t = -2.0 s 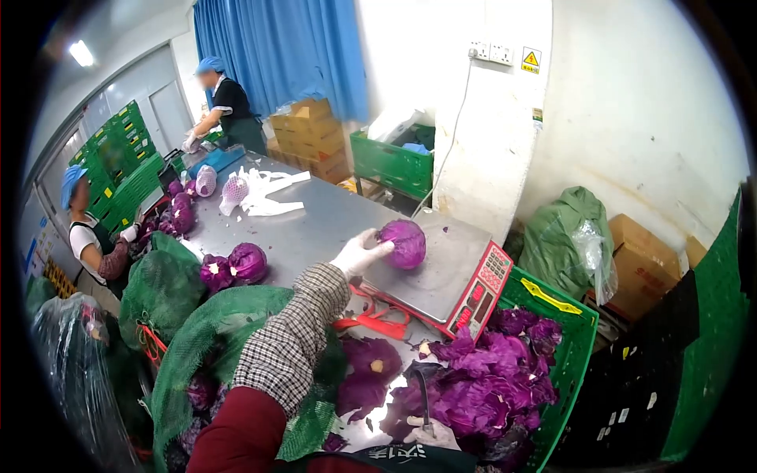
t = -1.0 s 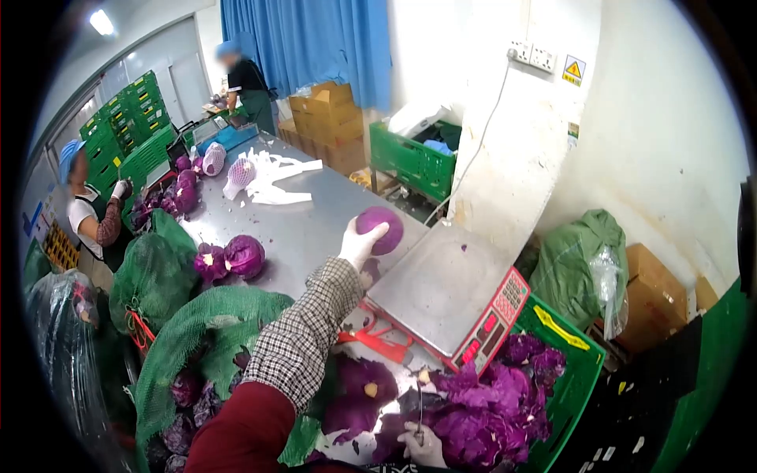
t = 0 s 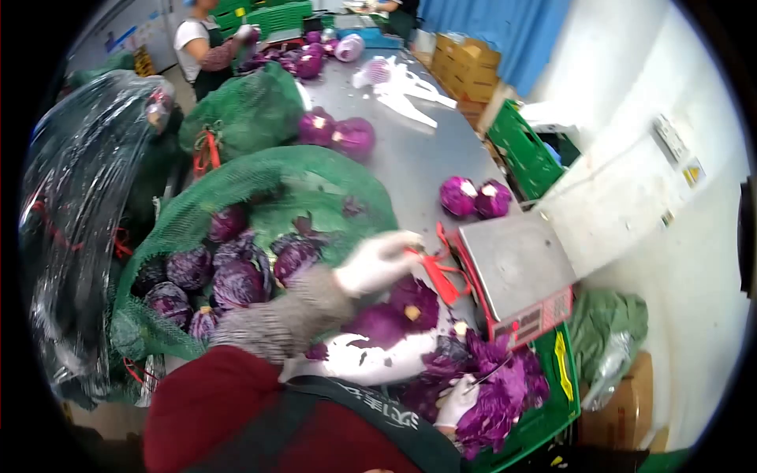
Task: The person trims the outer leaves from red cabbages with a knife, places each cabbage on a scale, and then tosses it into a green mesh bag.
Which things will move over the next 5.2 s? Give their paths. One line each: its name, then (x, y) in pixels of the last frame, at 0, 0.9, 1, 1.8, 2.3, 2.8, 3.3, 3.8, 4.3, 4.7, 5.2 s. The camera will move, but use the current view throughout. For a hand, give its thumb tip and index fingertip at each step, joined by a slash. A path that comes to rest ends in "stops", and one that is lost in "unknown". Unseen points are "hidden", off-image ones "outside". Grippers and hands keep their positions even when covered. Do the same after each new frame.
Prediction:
large dark red cabbage: (240, 284) (241, 290) (244, 295) (323, 340) (386, 355) (391, 349) (383, 357) (389, 366) (386, 361) (338, 366) (187, 433)
curved knife: (475, 382) (499, 390) (456, 394) (417, 386) (408, 383) (400, 380) (436, 353) (453, 373) (430, 366) (337, 350) (143, 406)
left hand: (417, 260)/(418, 240) (250, 322)/(234, 253) (243, 328)/(240, 257) (319, 343)/(332, 292) (390, 366)/(381, 313) (398, 361)/(388, 316) (364, 381)/(376, 321) (367, 390)/(397, 330) (378, 389)/(383, 324) (345, 386)/(354, 347) (177, 437)/(178, 407)
right hand: (464, 378)/(463, 375) (477, 398)/(483, 388) (438, 396)/(442, 388) (391, 412)/(394, 400) (393, 403)/(400, 396) (407, 379)/(413, 378) (412, 375)/(429, 354) (423, 381)/(421, 377) (398, 389)/(409, 375) (346, 391)/(348, 356) (167, 439)/(152, 414)

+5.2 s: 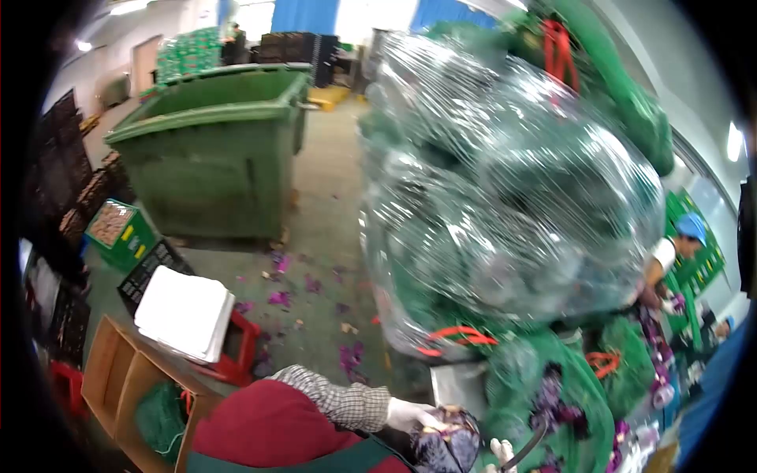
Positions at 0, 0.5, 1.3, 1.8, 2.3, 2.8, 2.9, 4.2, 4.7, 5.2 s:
round red cabbage: hidden hidden (501, 437) (517, 431) outside outside outside outside outside outside
curved knife: (526, 449) (448, 440) outside outside outside outside outside hidden hidden outside
left hand: (434, 424)/(457, 419) (388, 170)/(412, 178) (496, 461)/(516, 421) (525, 444)/(532, 420) outside outside outside outside outside outside
right hand: (490, 465)/(503, 442) (417, 444)/(428, 428) outside outside outside outside outside outside outside outside

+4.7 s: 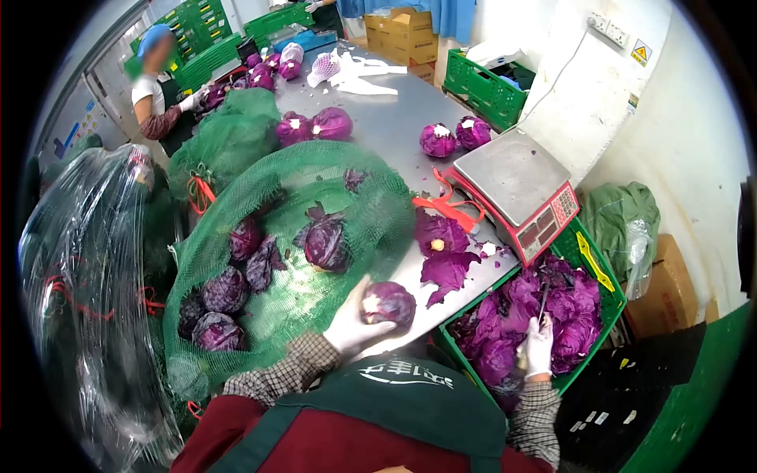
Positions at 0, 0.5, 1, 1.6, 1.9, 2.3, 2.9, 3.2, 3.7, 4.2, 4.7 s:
round red cabbage: (388, 306) (422, 314) (389, 313) (429, 322) (429, 323) (394, 312) (422, 312) (426, 315) (406, 310) (410, 311) (420, 315)
curved knife: (543, 303) (440, 312) (510, 325) (444, 313) (442, 301) (532, 317) (444, 313) (459, 293) (494, 320) (471, 317) (444, 313)
left hand: (394, 326)/(374, 278) (428, 345)/(412, 283) (394, 338)/(370, 290) (429, 349)/(424, 289) (431, 348)/(427, 292) (398, 340)/(373, 289) (426, 339)/(411, 282) (429, 342)/(411, 286) (409, 334)/(390, 285) (411, 334)/(397, 286) (415, 340)/(410, 289)
right hand: (525, 319)/(532, 314) (434, 327)/(442, 304) (524, 319)/(518, 323) (439, 334)/(439, 317) (447, 323)/(447, 310) (524, 313)/(530, 307) (441, 334)/(441, 319) (453, 311)/(450, 310) (502, 305)/(487, 307) (443, 320)/(444, 315) (436, 324)/(444, 299)

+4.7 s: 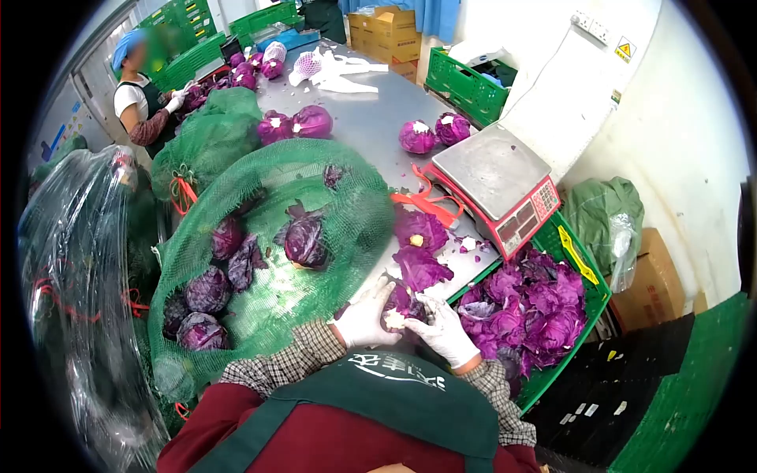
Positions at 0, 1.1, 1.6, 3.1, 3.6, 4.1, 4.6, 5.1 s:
round red cabbage: (400, 310) (400, 313) (395, 316) (388, 308) (373, 305) (387, 312) (363, 317) (392, 315)
curved knife: (423, 307) (472, 285) (435, 274) (402, 316) (416, 300) (419, 286) (497, 291) (400, 286)
left hand: (396, 335)/(389, 284) (389, 337)/(392, 283) (378, 340)/(382, 283) (389, 339)/(363, 270) (378, 319)/(365, 277) (381, 340)/(376, 270) (371, 340)/(350, 280) (386, 342)/(390, 289)
right hand: (416, 319)/(424, 294) (465, 299)/(468, 287) (427, 293)/(433, 291) (388, 330)/(394, 311) (408, 320)/(420, 297) (410, 307)/(409, 299) (483, 305)/(496, 285) (397, 319)/(403, 298)

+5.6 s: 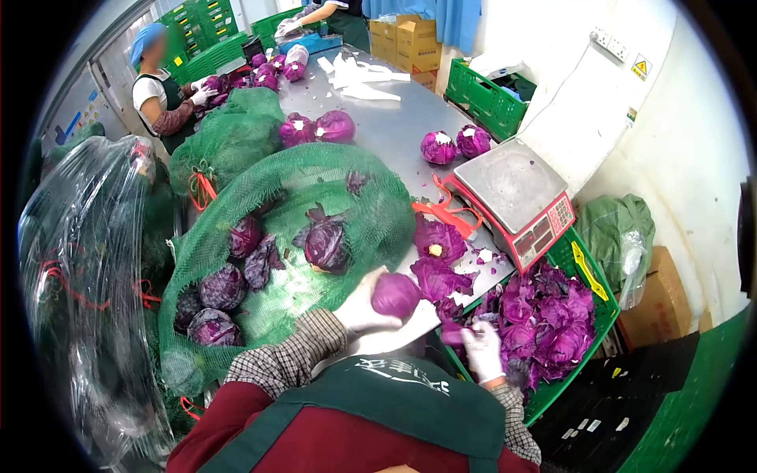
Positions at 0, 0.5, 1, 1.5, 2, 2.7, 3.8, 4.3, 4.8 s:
round red cabbage: (395, 297) (410, 320) (410, 308) (403, 307) (423, 290) (430, 278) (411, 312) (409, 312) (423, 320)
curved knife: (467, 322) (452, 275) (477, 276) (485, 290) (435, 274) (433, 265) (422, 298) (516, 298) (454, 292)
left hand: (395, 322)/(386, 269) (392, 284)/(422, 295) (393, 268)/(430, 287) (387, 274)/(418, 298) (426, 322)/(402, 260) (437, 303)/(415, 257) (419, 305)/(411, 293) (396, 292)/(409, 295) (410, 291)/(430, 300)
right hand: (462, 331)/(470, 329) (436, 307)/(435, 294) (457, 299)/(456, 286) (460, 318)/(461, 316) (426, 306)/(437, 278) (444, 282)/(441, 279) (423, 333)/(431, 309) (491, 318)/(500, 308) (438, 331)/(446, 306)

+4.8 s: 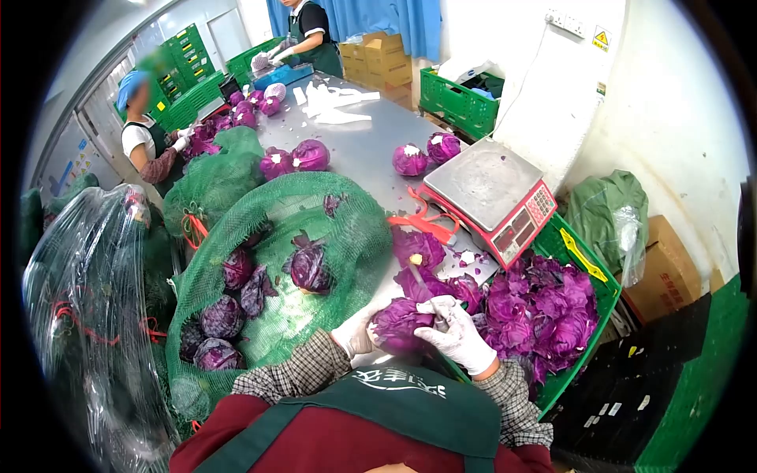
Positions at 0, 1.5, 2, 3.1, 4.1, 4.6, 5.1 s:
round red cabbage: (402, 326) (381, 259) (388, 262) (386, 297) (402, 295) (387, 167) (476, 168)
curved knife: (426, 296) (437, 246) (419, 249) (435, 229) (441, 229) (432, 271) (446, 255)
left hand: (387, 300)/(410, 307) (361, 242)/(384, 240) (365, 248)/(391, 245) (374, 279)/(404, 259) (395, 280)/(425, 261) (367, 161)/(396, 163) (475, 171)/(468, 149)
right hand: (415, 335)/(419, 310) (415, 276)/(428, 247) (425, 271)/(426, 259) (442, 249)/(443, 241) (441, 245)/(440, 242) (422, 285)/(428, 270) (438, 273)/(449, 249)

